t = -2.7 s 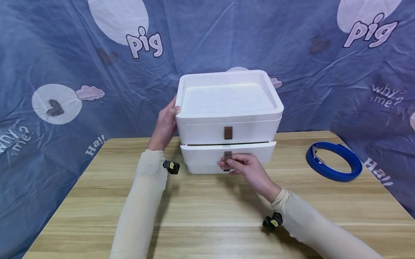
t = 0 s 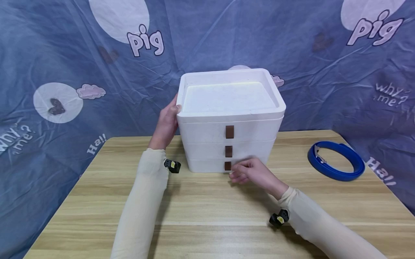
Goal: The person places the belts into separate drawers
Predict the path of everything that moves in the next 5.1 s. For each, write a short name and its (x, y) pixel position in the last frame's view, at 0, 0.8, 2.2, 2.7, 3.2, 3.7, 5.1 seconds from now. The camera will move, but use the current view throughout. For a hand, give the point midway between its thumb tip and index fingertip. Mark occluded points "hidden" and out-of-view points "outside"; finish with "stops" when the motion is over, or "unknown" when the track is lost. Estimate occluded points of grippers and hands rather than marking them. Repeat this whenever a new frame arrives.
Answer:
right hand: (237, 169) (236, 170) (230, 173) (231, 176) (231, 176) (231, 179) (232, 185)

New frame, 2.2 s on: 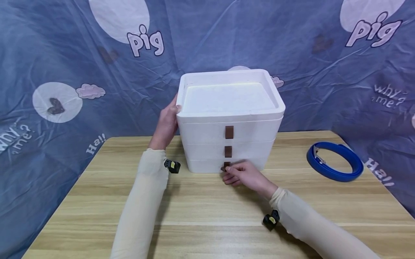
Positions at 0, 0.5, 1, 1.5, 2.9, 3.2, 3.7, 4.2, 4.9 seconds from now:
right hand: (229, 173) (230, 176) (230, 176) (231, 179) (231, 185) (232, 186) stops

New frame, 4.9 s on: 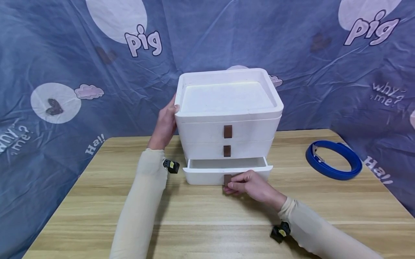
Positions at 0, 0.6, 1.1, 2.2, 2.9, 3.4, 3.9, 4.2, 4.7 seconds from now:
right hand: (231, 188) (231, 189) (231, 190) (232, 194) (232, 196) (232, 196) (232, 198) (232, 200) (232, 202)

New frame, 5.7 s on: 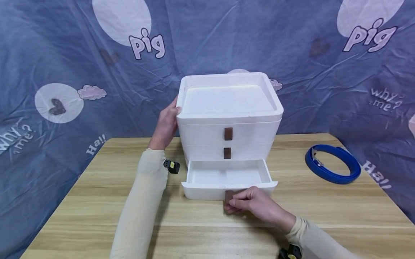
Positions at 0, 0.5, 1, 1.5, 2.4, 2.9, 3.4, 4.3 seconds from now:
right hand: (232, 207) (233, 209) (233, 211) (233, 212) (234, 214) (234, 215) (233, 217) (234, 219)

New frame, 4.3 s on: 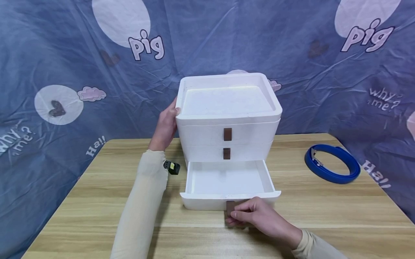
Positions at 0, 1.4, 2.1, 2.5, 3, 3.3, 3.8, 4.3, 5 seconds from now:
right hand: (233, 220) (234, 223) (235, 223) (241, 224) (258, 229) (280, 223) (312, 187) (327, 169) (334, 177)

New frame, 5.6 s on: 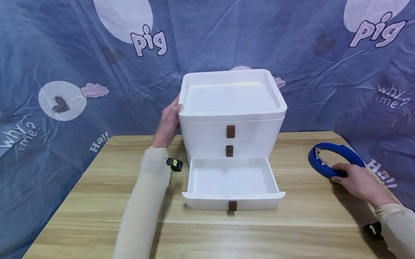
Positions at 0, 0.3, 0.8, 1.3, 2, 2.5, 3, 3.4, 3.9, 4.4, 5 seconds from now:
coiled blue belt: (337, 161) (337, 161) (339, 162) (343, 162) (349, 159) (345, 159) (338, 161) (331, 162) (324, 163) (316, 164) (304, 165)
right hand: (339, 177) (339, 176) (344, 174) (349, 172) (353, 170) (353, 172) (347, 175) (342, 176) (337, 178) (333, 182) (322, 183)

